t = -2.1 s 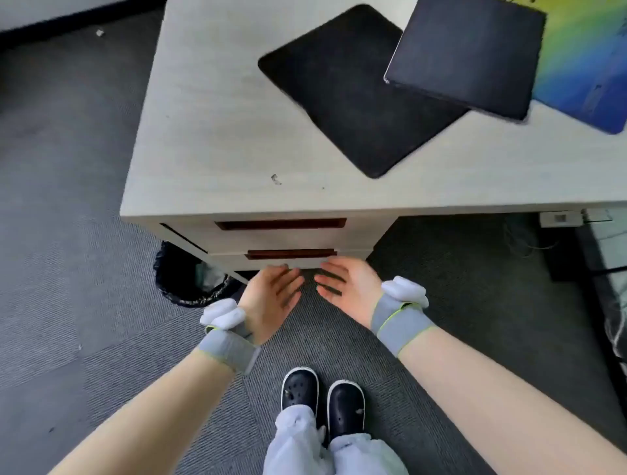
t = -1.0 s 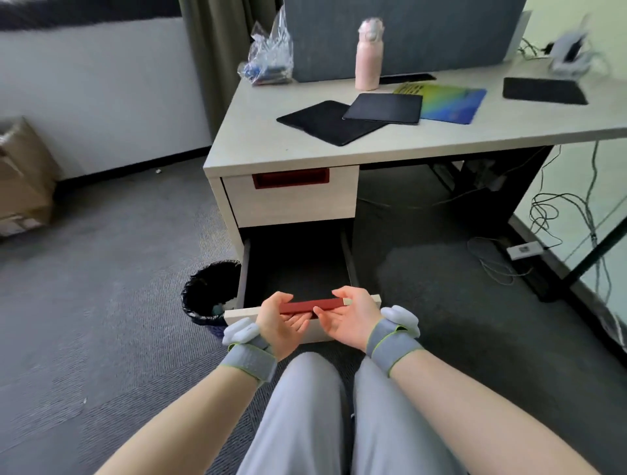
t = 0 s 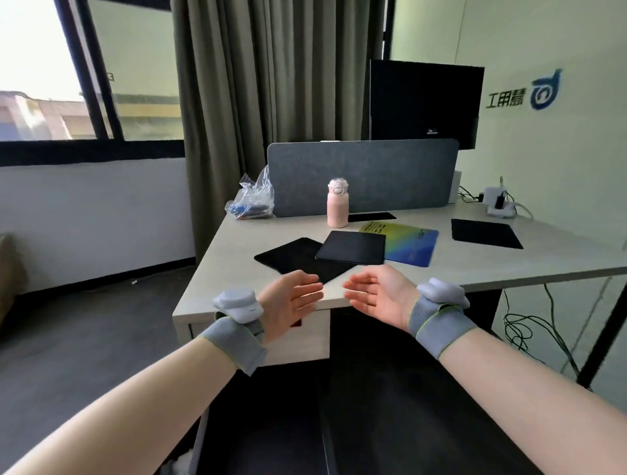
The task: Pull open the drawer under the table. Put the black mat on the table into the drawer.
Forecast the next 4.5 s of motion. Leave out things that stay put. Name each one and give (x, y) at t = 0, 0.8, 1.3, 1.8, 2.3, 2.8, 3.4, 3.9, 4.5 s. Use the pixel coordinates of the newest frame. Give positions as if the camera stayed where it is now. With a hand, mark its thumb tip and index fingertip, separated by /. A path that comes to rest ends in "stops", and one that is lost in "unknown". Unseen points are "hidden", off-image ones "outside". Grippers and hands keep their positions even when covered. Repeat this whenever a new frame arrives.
small black mat: (353, 247) (353, 248) (352, 252) (342, 271) (287, 337) (249, 420) (263, 434) (255, 473) (255, 473)
left hand: (315, 280)/(323, 280) (324, 251)/(318, 246) (324, 252)/(311, 247) (312, 271)/(311, 262) (235, 330)/(234, 316) (192, 420)/(196, 401) (221, 459)/(227, 454) (228, 422)/(242, 413) (254, 374)/(277, 364)
right hand: (355, 279)/(350, 281) (376, 254)/(381, 254) (380, 256)/(386, 256) (375, 282)/(377, 276) (344, 334)/(340, 334) (311, 406)/(311, 399) (306, 438)/(299, 436) (296, 419)/(297, 419) (329, 363)/(324, 373)

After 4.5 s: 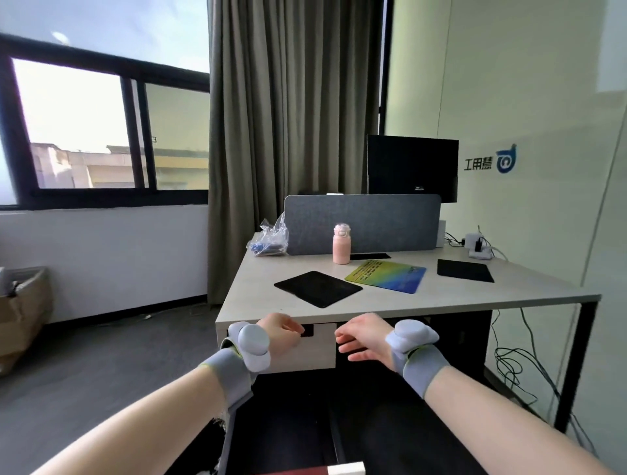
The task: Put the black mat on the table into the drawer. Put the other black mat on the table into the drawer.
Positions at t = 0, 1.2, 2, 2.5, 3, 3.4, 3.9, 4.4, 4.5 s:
large black mat: (317, 289) (319, 292) (321, 292) (317, 309) (288, 314) (272, 362) (281, 410) (284, 423) (284, 423)
left hand: (292, 337)/(305, 333) (303, 297)/(298, 289) (306, 293)/(296, 288) (290, 308)/(291, 302) (244, 302)/(248, 296) (226, 342)/(234, 338) (241, 400)/(249, 391) (252, 381)/(260, 373) (259, 373)/(269, 366)
right hand: (338, 331)/(335, 336) (348, 292)/(355, 291) (356, 288)/(355, 284) (364, 306)/(346, 303) (340, 310)/(323, 305) (324, 355)/(310, 356) (318, 394)/(310, 396) (311, 388)/(309, 395) (308, 384)/(305, 390)

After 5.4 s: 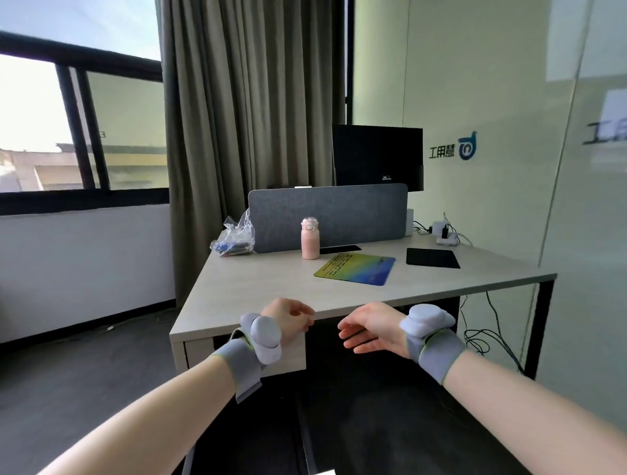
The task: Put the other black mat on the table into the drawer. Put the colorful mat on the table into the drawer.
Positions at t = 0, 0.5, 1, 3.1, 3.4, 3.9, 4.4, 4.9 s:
colorful yellow-blue mat: (356, 268) (356, 268) (356, 268) (348, 275) (339, 277) (295, 315) (210, 400) (240, 414)
left hand: (304, 319)/(315, 317) (323, 288)/(331, 289) (313, 278)/(307, 272) (322, 276)/(323, 276) (310, 282)/(313, 287) (239, 294)/(243, 297) (135, 391)/(163, 391) (182, 416)/(198, 399)
right hand: (344, 322)/(336, 329) (381, 290)/(382, 290) (383, 278)/(382, 284) (379, 279)/(384, 277) (375, 288)/(383, 287) (343, 309)/(344, 301) (278, 363)/(276, 356) (289, 394)/(288, 391)

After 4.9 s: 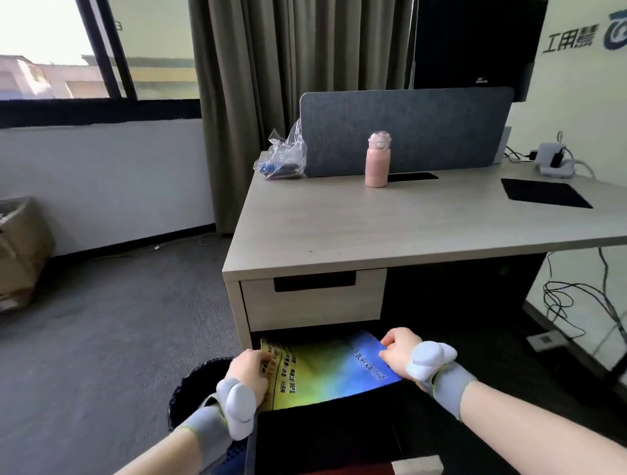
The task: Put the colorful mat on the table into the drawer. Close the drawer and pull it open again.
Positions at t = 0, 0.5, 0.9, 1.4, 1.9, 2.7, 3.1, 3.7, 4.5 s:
white drawer with red handle: (338, 460) (338, 460) (338, 460) (332, 452) (319, 348) (331, 345) (331, 345) hidden hidden
white drawer with red handle: (313, 299) (313, 299) (313, 299) (313, 299) (313, 299) (313, 299) (314, 320) (330, 381) (328, 368)
colorful yellow-blue mat: (325, 370) (323, 405) (323, 405) (323, 405) hidden hidden hidden hidden hidden
left hand: (256, 365)/(271, 344) (262, 372)/(276, 361) outside (274, 424)/(264, 426) (263, 325)/(267, 343) (304, 274)/(310, 271) (302, 293)/(306, 294) (313, 431)/(297, 439) (429, 227)/(446, 218)
right hand: (382, 351)/(377, 346) (372, 368)/(370, 372) (402, 466)/outside (385, 414)/(392, 416) (361, 317)/(359, 320) (347, 273)/(347, 271) (353, 282)/(345, 293) (405, 437)/(399, 425) (452, 229)/(445, 223)

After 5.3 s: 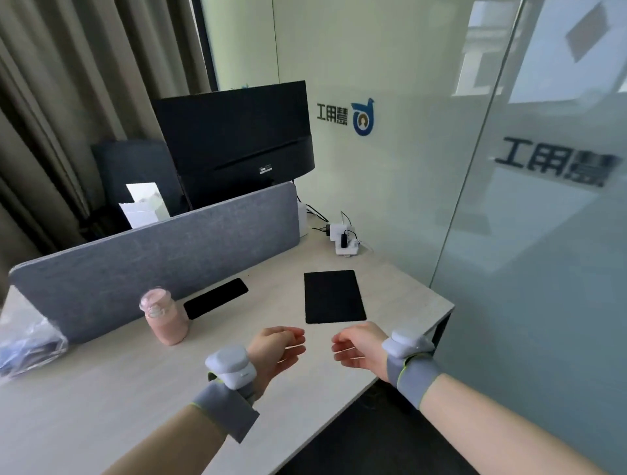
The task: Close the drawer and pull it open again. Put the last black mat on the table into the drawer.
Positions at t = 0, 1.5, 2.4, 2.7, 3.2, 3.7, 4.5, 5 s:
black mat: (333, 296) (304, 323) outside outside outside outside outside outside
left hand: (290, 343)/(304, 336) (275, 339)/(274, 329) outside outside outside outside outside outside
right hand: (342, 340)/(335, 344) (334, 318)/(338, 320) outside outside outside outside outside outside

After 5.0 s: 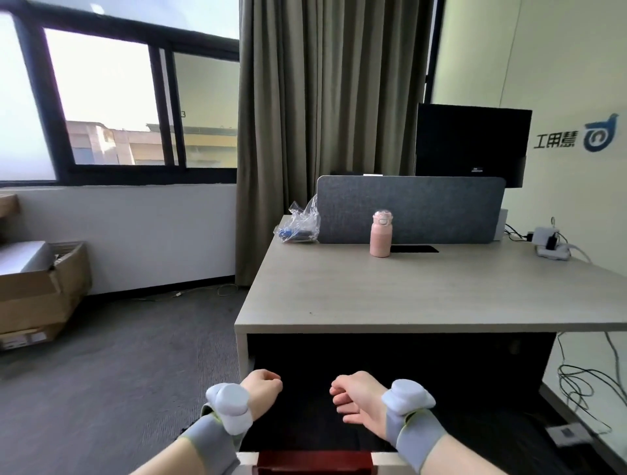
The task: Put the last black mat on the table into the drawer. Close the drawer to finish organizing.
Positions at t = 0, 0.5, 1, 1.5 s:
white drawer with red handle: (313, 460) outside (314, 415) (309, 355)
left hand: (275, 386)/(284, 382) (264, 466)/outside (275, 397)/(276, 411) (279, 346)/(271, 343)
right hand: (333, 387)/(331, 394) (357, 451)/outside (347, 380)/(345, 404) (339, 339)/(339, 344)

